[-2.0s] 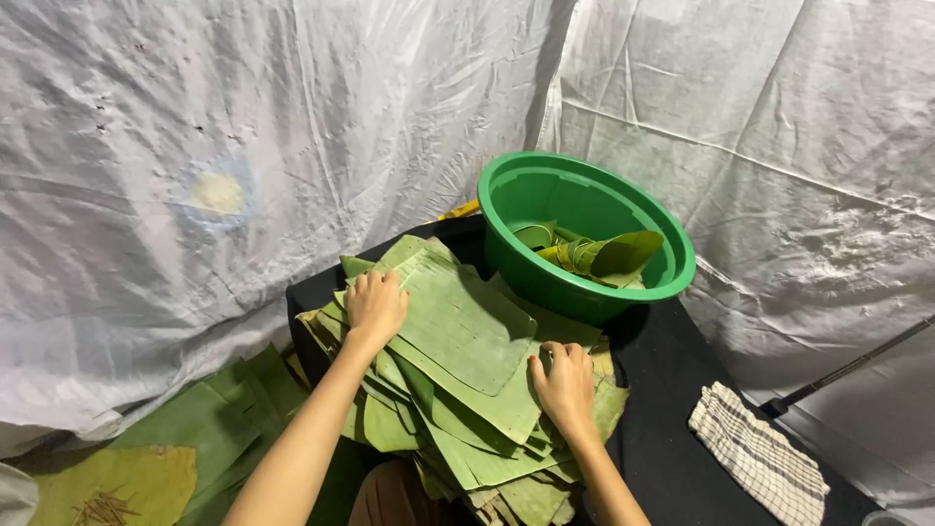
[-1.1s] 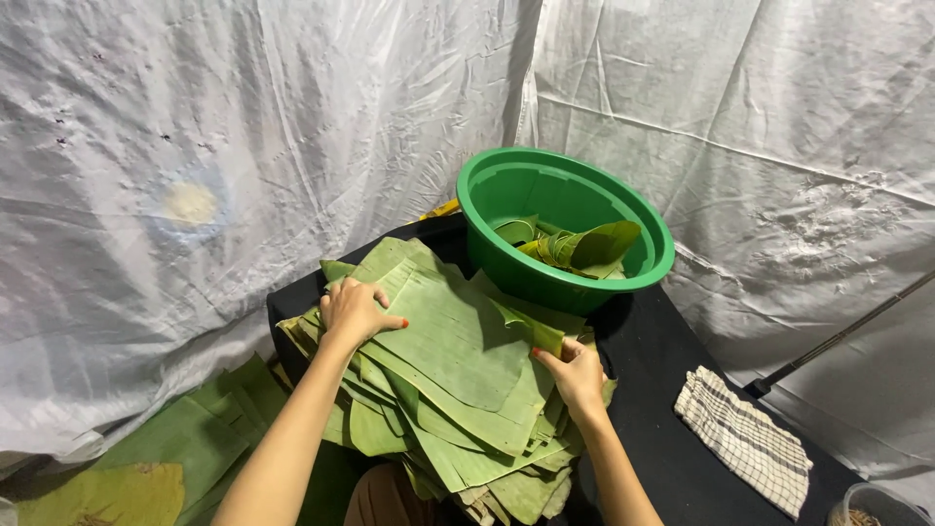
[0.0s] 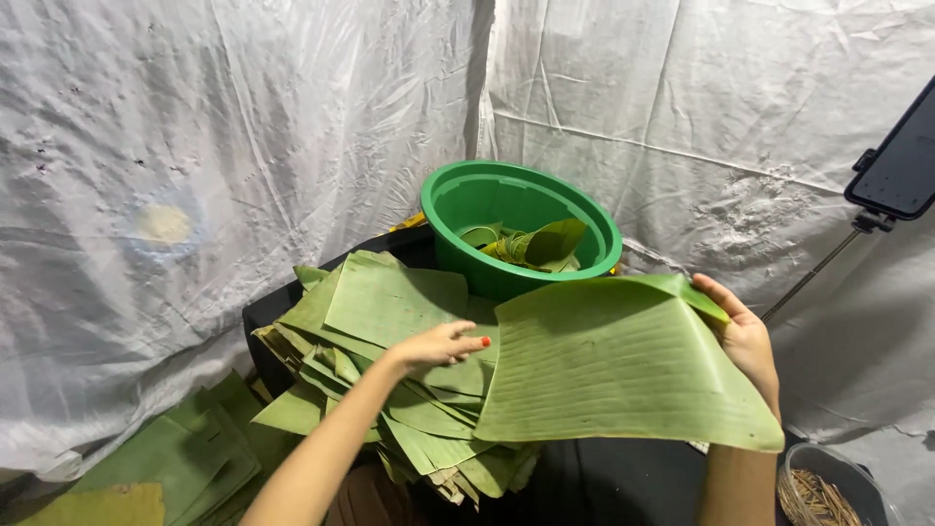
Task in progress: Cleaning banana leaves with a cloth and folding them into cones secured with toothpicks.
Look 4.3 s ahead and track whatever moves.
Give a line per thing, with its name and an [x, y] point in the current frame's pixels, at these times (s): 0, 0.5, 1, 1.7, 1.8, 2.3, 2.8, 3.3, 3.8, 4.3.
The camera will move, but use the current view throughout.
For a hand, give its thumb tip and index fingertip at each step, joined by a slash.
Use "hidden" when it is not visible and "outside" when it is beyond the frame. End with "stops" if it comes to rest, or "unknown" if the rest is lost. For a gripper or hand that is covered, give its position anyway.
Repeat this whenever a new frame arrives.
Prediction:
banana leaf piece: [621, 365] [603, 328] [476, 297] [430, 346] [439, 343] [639, 463] outside outside stops
white checkered cloth: [701, 411] [701, 411] [701, 411] [701, 411] [701, 411] [701, 411] [701, 411] [697, 403] [779, 399] outside
left hand: [486, 344]/[474, 328] [479, 322]/[477, 331] [380, 259]/[376, 252] [353, 288]/[353, 295] [363, 281]/[363, 285] [548, 384]/[541, 385] [567, 468]/[576, 427] stops
right hand: [703, 308]/[697, 279] [641, 264]/[647, 225] [590, 282]/[597, 257] [527, 350]/[534, 354] [544, 344]/[550, 345] [764, 488]/[769, 484] outside [673, 436]/[683, 415] [794, 420]/[799, 400] outside/[631, 499]

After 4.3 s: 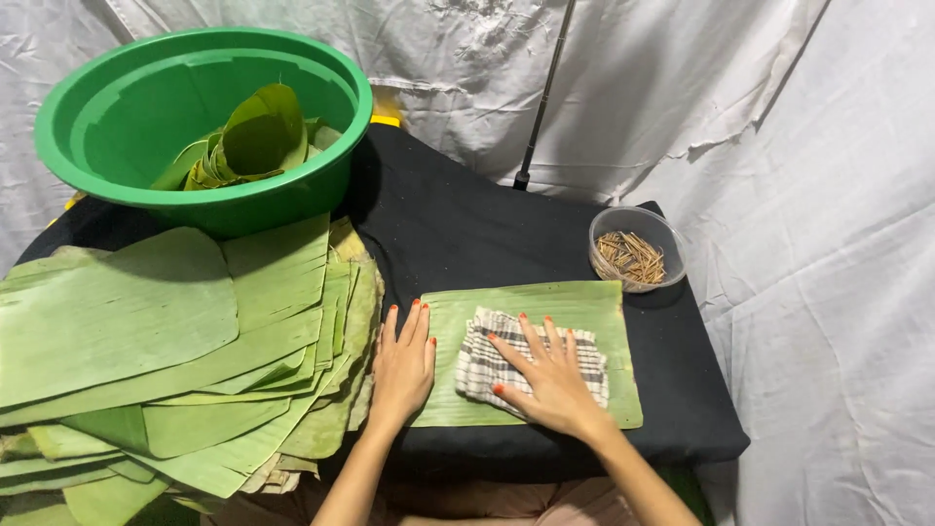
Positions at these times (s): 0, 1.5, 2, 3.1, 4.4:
banana leaf piece: [519, 355] [519, 355] [519, 355] [519, 355] [541, 379]
white checkered cloth: [529, 365] [530, 354] [607, 347] [508, 221] [522, 243]
left hand: [431, 341]/[427, 309] [428, 343]/[427, 309] [427, 341]/[425, 307] [428, 341]/[413, 310] [404, 384]/[442, 363]
right hand: [493, 388]/[493, 341] [485, 345]/[500, 317] [570, 331]/[583, 307] [517, 256]/[512, 241] [656, 382]/[628, 376]

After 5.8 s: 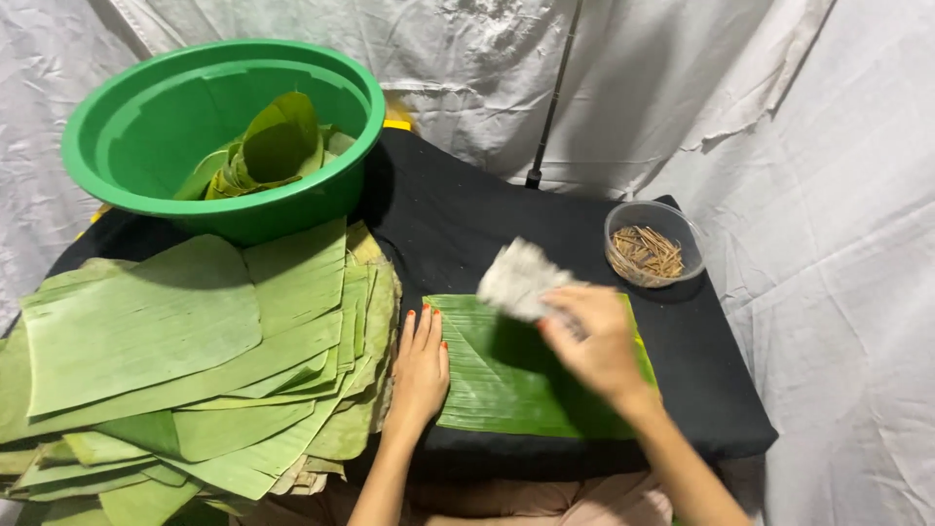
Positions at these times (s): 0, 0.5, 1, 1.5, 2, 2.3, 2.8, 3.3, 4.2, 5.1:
banana leaf piece: [529, 368] [529, 368] [529, 368] [529, 368] [529, 368] [529, 368] [529, 368] [529, 368] [555, 333] [540, 342]
white checkered cloth: [529, 285] [567, 336] [508, 350] [607, 352] [607, 341] [611, 297] [525, 226] [532, 231] stops
left hand: [441, 346]/[438, 313] [440, 345]/[439, 313] [435, 348]/[436, 315] [439, 344]/[437, 310] [439, 346]/[437, 313] [440, 346]/[439, 313] [440, 349]/[435, 315] [445, 345]/[433, 307] [412, 328]/[425, 311] [496, 382]/[498, 370]
right hand: [547, 321]/[542, 305] [514, 336]/[514, 307] [450, 358]/[448, 325] [555, 345]/[563, 314] [557, 338]/[561, 311] [620, 291]/[609, 284] [498, 249]/[492, 225] [636, 320]/[653, 305] [664, 386]/[647, 377] [606, 306]/[611, 280]

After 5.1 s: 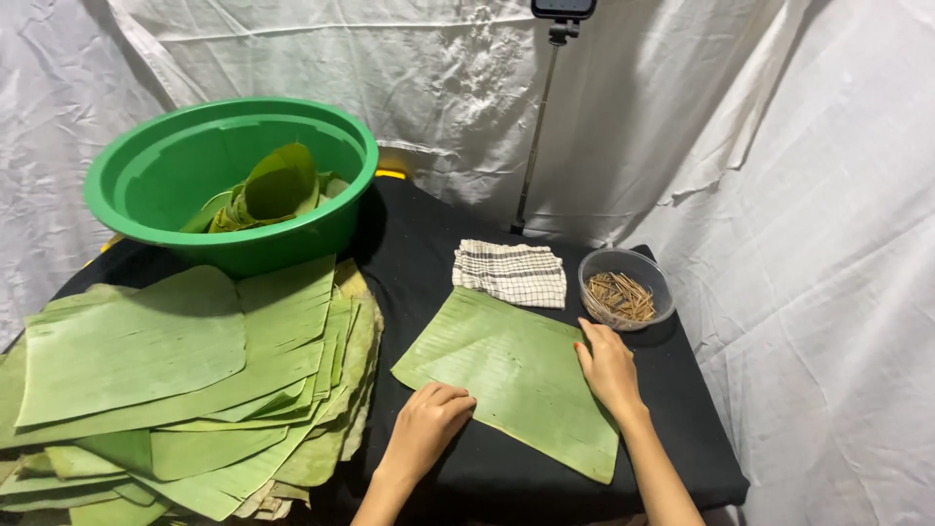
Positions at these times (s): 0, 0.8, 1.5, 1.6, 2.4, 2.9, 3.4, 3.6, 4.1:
banana leaf piece: [511, 377] [509, 387] [509, 388] [505, 383] [492, 405] [506, 384] [500, 393] [501, 393] [491, 354]
left hand: [467, 414]/[470, 402] [451, 397]/[435, 373] [450, 387]/[436, 374] [447, 401]/[425, 365] [435, 385]/[414, 330] [415, 358]/[401, 325] [394, 400]/[421, 375] [407, 391]/[422, 381] [416, 350]/[428, 320]
right hand: [579, 348]/[585, 322] [586, 376]/[574, 370] [584, 388]/[571, 378] [577, 394]/[561, 383] [559, 374]/[551, 371] [580, 408]/[578, 403] [605, 377]/[617, 376] [605, 385]/[607, 378] [581, 359]/[587, 364]

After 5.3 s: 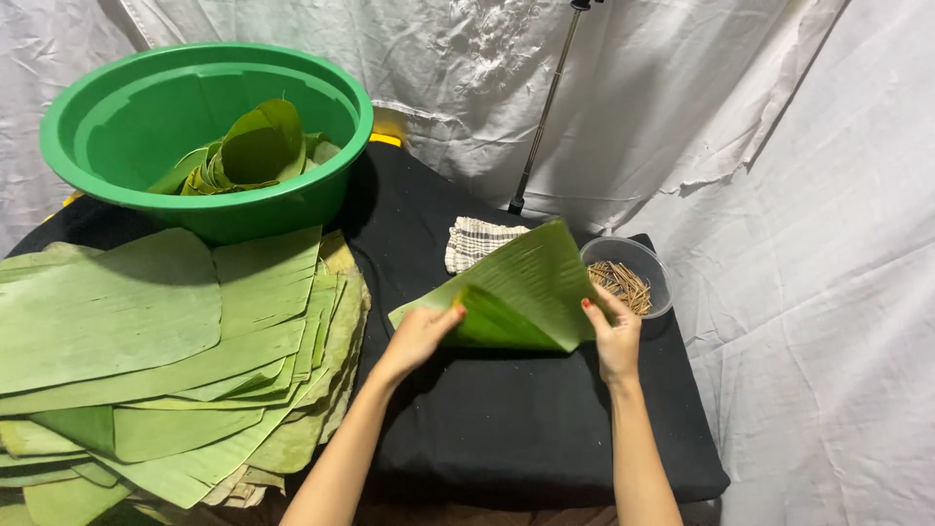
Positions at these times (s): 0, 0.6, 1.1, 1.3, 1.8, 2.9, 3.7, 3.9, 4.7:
banana leaf piece: [508, 295] [481, 318] [499, 327] [504, 309] [489, 315] [503, 298] [489, 307] [484, 306] [477, 302]
left hand: [456, 315]/[450, 338] [456, 293]/[434, 324] [493, 284]/[487, 305] [450, 268]/[437, 241] [464, 290]/[460, 300] [487, 314]/[487, 308] [510, 336]/[494, 337] [510, 343]/[494, 334] [498, 332]/[489, 330]
right hand: [585, 303]/[587, 280] [531, 343]/[512, 328] [509, 363]/[522, 293] [515, 349]/[531, 292] [492, 374]/[512, 290] [495, 347]/[526, 299] [495, 353]/[517, 290] [493, 358]/[511, 288] [507, 333]/[512, 293]

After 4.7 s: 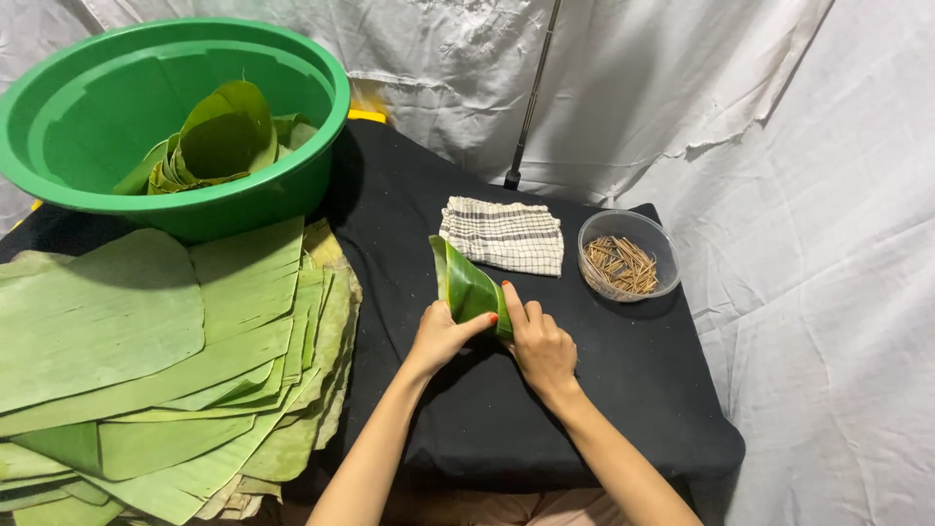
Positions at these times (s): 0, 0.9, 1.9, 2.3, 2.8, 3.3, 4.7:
banana leaf piece: [470, 291] [452, 282] [583, 230] [572, 235] [569, 234] [572, 233] [577, 234]
left hand: [493, 322]/[484, 320] [476, 304]/[460, 293] [617, 252]/[592, 233] [593, 251]/[569, 236] [593, 249]/[568, 235] [594, 249]/[573, 235] [601, 250]/[578, 238]
right hand: [504, 320]/[507, 279] [538, 304]/[534, 292] [672, 258]/[666, 248] [655, 263]/[654, 258] [616, 276]/[617, 274] [624, 277]/[620, 276] [631, 275]/[626, 277]

